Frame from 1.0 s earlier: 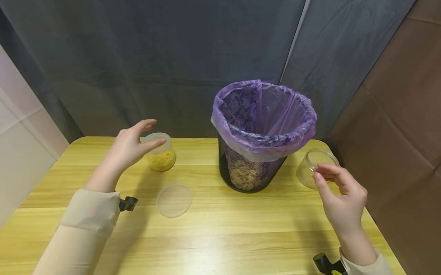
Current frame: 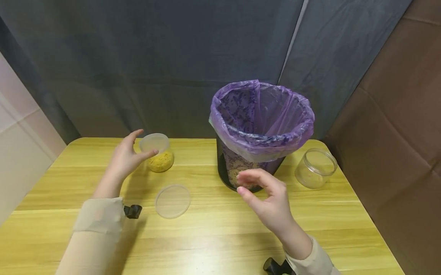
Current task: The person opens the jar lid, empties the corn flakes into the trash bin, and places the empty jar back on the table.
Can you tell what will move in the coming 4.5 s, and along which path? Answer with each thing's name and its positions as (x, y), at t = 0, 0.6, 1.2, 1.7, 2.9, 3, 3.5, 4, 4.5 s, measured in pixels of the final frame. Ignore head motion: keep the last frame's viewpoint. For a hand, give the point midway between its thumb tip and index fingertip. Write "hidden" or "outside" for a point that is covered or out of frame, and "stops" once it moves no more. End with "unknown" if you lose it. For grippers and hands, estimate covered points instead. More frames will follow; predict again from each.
clear plastic jar of corn flakes: (158, 155) (158, 155) (158, 155) (158, 155) (160, 158) (161, 158) (165, 162) (170, 166) (176, 172)
round translucent plastic lid: (154, 143) (154, 143) (154, 143) (155, 144) (157, 145) (158, 145) (164, 148) (169, 152) (175, 159)
left hand: (142, 138) (144, 141) (147, 142) (146, 140) (149, 142) (150, 142) (155, 144) (161, 148) (167, 155)
right hand: (230, 182) (201, 176) (191, 173) (188, 170) (183, 164) stops

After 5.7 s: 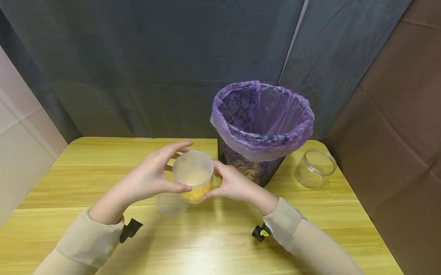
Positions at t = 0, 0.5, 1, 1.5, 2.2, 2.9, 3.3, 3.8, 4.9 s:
clear plastic jar of corn flakes: (194, 180) (205, 189) (215, 200) (222, 209) (224, 215) stops
round translucent plastic lid: (193, 168) (204, 179) (214, 191) (222, 201) (224, 206) stops
left hand: (182, 166) (194, 177) (205, 191) (213, 200) (217, 206) (218, 207) (220, 216) stops
right hand: (192, 179) (203, 188) (211, 198) (217, 208) (218, 212) stops

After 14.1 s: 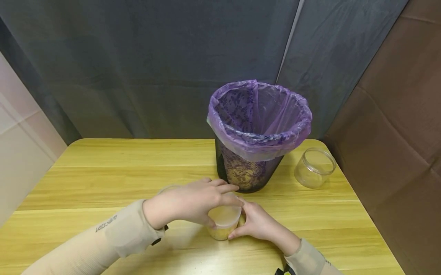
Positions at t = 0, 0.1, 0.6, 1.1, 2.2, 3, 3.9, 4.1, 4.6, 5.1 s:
left hand: (220, 216) (219, 217) (218, 217) (221, 215) (224, 211) (225, 215) (221, 215) (221, 213) (223, 210) (224, 208)

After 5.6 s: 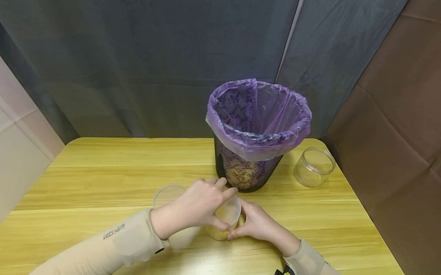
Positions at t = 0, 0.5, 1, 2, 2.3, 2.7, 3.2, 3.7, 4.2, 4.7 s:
round translucent plastic lid: (223, 209) (223, 209) (223, 209) (225, 203) (224, 196) (218, 187) (209, 179) (199, 173) (192, 170) (187, 168)
left hand: (224, 207) (223, 218) (220, 216) (225, 205) (223, 199) (219, 190) (209, 182) (199, 175) (192, 170) (187, 168)

